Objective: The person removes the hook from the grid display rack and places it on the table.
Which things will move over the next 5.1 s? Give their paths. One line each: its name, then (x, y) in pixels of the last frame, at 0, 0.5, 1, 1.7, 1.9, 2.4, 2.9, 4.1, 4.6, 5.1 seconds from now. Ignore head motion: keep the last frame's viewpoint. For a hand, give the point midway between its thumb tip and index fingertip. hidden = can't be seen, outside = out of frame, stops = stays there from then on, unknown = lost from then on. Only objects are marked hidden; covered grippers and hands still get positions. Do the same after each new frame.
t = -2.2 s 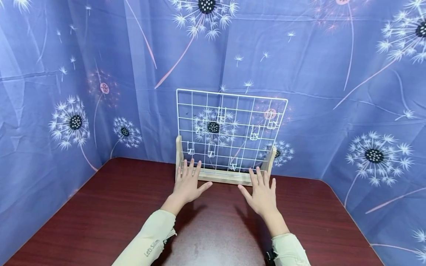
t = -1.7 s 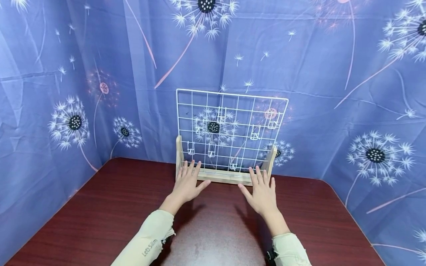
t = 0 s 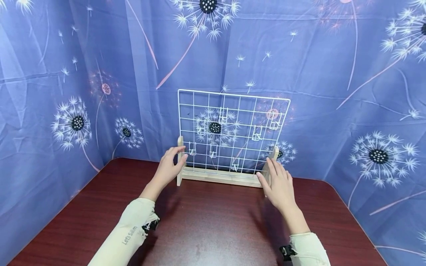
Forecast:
white metal hook: (274, 125) (274, 125) (274, 125) (274, 125) (274, 125) (274, 125) (274, 126) (278, 119) (281, 122) (283, 130)
left hand: (188, 151) (183, 141) (177, 130) (180, 125) (182, 126) stops
right hand: (265, 166) (271, 158) (279, 146) (282, 136) (282, 133) (281, 128) (281, 124) (282, 120) (286, 123) (288, 134)

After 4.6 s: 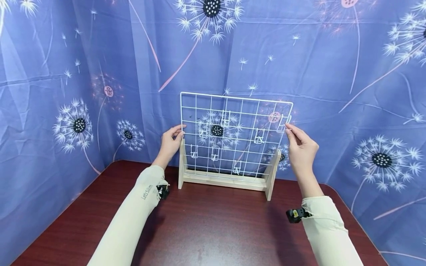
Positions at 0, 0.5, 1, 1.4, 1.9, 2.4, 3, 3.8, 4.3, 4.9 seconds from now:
white metal hook: (284, 125) (286, 133) (283, 140) (281, 146) (276, 154) (271, 163) (266, 173) (261, 185) (260, 189) (259, 196)
right hand: (289, 126) (291, 136) (288, 145) (287, 150) (283, 159) (277, 169) (273, 180) (268, 192) (268, 196) (266, 203)

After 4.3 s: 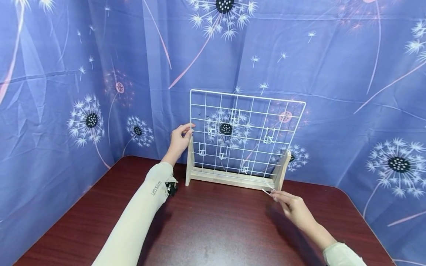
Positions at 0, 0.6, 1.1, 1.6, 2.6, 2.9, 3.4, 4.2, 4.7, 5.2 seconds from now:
white metal hook: (269, 190) (268, 197) (267, 199) (265, 200) (267, 202) stops
right hand: (277, 197) (275, 204) (274, 207) (272, 207) (270, 213) (269, 214) (269, 214) (268, 195) (276, 170) (280, 152)

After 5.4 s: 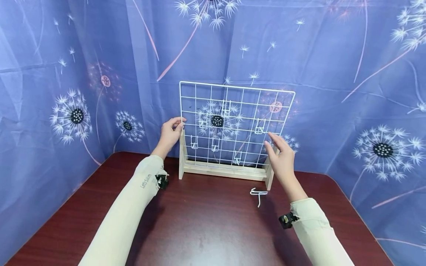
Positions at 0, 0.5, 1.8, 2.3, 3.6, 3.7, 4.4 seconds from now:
white metal hook: (260, 128) (260, 128) (263, 126) (264, 129) (256, 150) (254, 152) (247, 160)
right hand: (269, 138) (265, 132) (266, 129) (267, 136) (259, 158) (258, 160) (251, 169)

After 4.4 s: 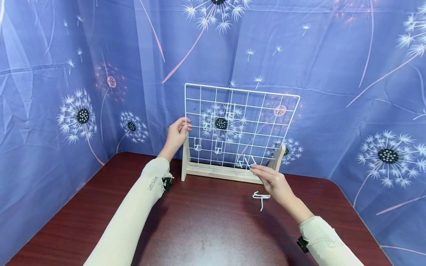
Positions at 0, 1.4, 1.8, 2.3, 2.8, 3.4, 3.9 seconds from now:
white metal hook: (250, 163) (239, 178) (238, 181) (239, 186) (239, 189) (240, 191) (241, 193)
right hand: (255, 172) (249, 188) (247, 191) (247, 196) (246, 197) (243, 200) (244, 202)

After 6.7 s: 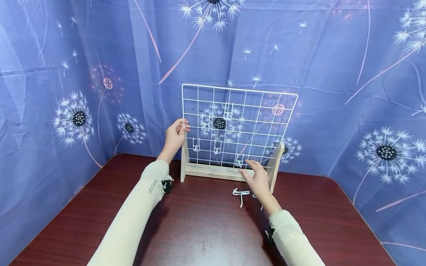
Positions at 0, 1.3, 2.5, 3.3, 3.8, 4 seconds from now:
right hand: (245, 165) (242, 160) (245, 160) (243, 161) (238, 166) (236, 167)

